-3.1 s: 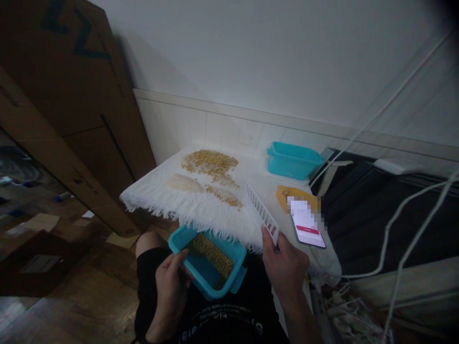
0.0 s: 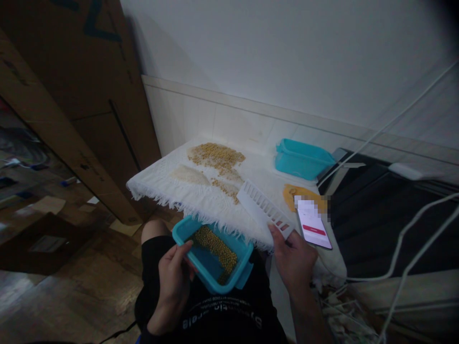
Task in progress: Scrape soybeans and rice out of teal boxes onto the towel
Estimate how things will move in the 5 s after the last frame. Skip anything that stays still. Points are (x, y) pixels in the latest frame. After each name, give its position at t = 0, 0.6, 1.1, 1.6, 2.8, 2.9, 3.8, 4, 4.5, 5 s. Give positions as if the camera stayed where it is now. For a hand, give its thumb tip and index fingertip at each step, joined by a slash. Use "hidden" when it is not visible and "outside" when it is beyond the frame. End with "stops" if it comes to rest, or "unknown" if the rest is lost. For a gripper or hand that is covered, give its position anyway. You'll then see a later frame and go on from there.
white slotted plastic scraper: (263, 211) (264, 214) (265, 216) (261, 218) (256, 215) (254, 213) (262, 205) (261, 205) (261, 206) (256, 207)
right hand: (272, 225)/(273, 229) (273, 230)/(274, 231) (272, 232)/(274, 232) (270, 234)/(270, 233) (266, 230)/(266, 231) (263, 230)/(263, 230) (272, 217)/(273, 217) (270, 216)/(271, 219) (270, 217)/(272, 219) (266, 219)/(268, 220)

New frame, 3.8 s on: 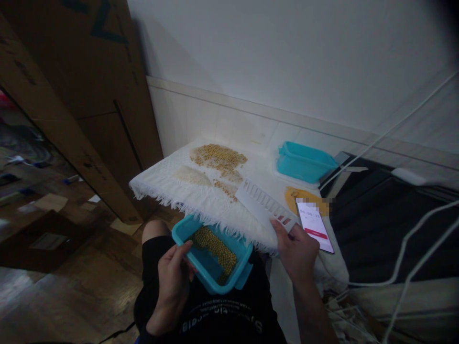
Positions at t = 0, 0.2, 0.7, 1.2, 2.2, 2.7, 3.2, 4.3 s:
white slotted plastic scraper: (265, 207) (264, 207) (264, 209) (259, 209) (249, 211) (246, 216) (251, 198) (247, 207)
right hand: (274, 220)/(275, 219) (272, 219)/(273, 221) (272, 219)/(274, 221) (269, 222)/(270, 222) (260, 224)/(258, 223) (260, 226)/(258, 223) (261, 211)/(261, 210) (257, 219)/(255, 220)

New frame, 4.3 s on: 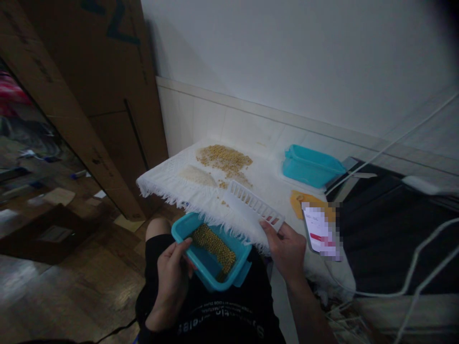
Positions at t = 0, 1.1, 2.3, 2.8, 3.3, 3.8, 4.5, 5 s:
teal plastic box with soybeans: (212, 251) (203, 247) (215, 254) stops
white slotted plastic scraper: (252, 208) (246, 212) (272, 215) (268, 213) (267, 216) (273, 227) (270, 224) (273, 219)
left hand: (191, 238)/(190, 257) (182, 236)/(180, 253) (197, 239)/(195, 258) stops
right hand: (262, 221)/(261, 222) (260, 221)/(260, 220) (281, 232)/(281, 231) (277, 227)/(278, 227) (277, 231)/(276, 231) (284, 243)/(284, 242) (280, 239)/(279, 238) (283, 234)/(284, 234)

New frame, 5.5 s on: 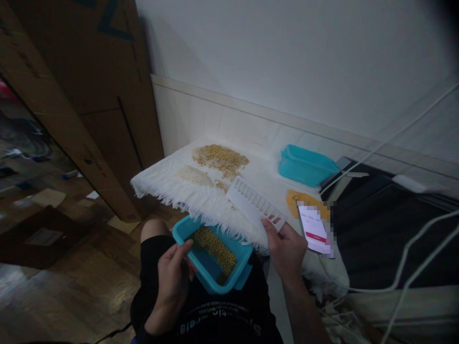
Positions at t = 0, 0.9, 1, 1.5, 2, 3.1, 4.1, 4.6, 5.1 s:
white slotted plastic scraper: (255, 204) (247, 211) (244, 213) (262, 208) (264, 207) (258, 203) (247, 207) (240, 211) (252, 206)
right hand: (265, 219)/(265, 219) (257, 222)/(256, 221) (256, 225)/(253, 225) (270, 224)/(270, 222) (273, 220)/(273, 220) (267, 217)/(266, 217) (258, 218)/(256, 219) (253, 219)/(250, 217) (263, 216)/(261, 216)

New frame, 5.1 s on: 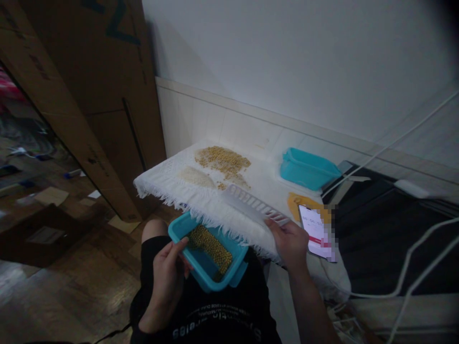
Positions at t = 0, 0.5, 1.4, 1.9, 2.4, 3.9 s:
white slotted plastic scraper: (255, 208) (255, 196) (249, 200) (249, 203) (250, 207) (249, 215)
right hand: (265, 218)/(263, 218) (266, 207)/(265, 207) (261, 210)/(261, 211) (261, 214)/(259, 215) (262, 220)/(260, 219) (261, 227)/(259, 226)

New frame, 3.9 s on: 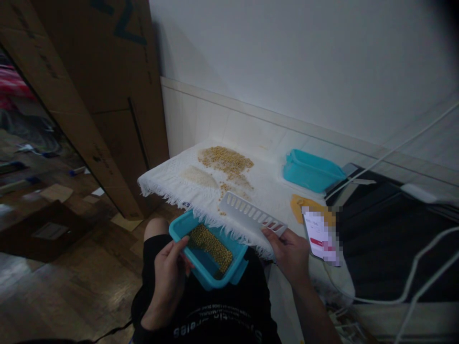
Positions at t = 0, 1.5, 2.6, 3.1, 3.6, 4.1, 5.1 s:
teal plastic box with soybeans: (209, 250) (205, 248) (200, 247) (197, 244) (198, 244) (201, 246) (202, 248)
white slotted plastic scraper: (252, 216) (244, 197) (232, 195) (227, 197) (223, 212) (235, 198) (247, 182)
left hand: (189, 237)/(187, 254) (184, 235)/(184, 255) (180, 235)/(178, 252) (177, 234)/(176, 252) (179, 235)/(178, 253) (181, 235)/(180, 254) (182, 235)/(181, 255)
right hand: (264, 228)/(262, 227) (251, 209)/(251, 208) (242, 206)/(241, 208) (238, 207)/(237, 209) (238, 224)/(236, 224) (247, 209)/(245, 207) (251, 188)/(253, 187)

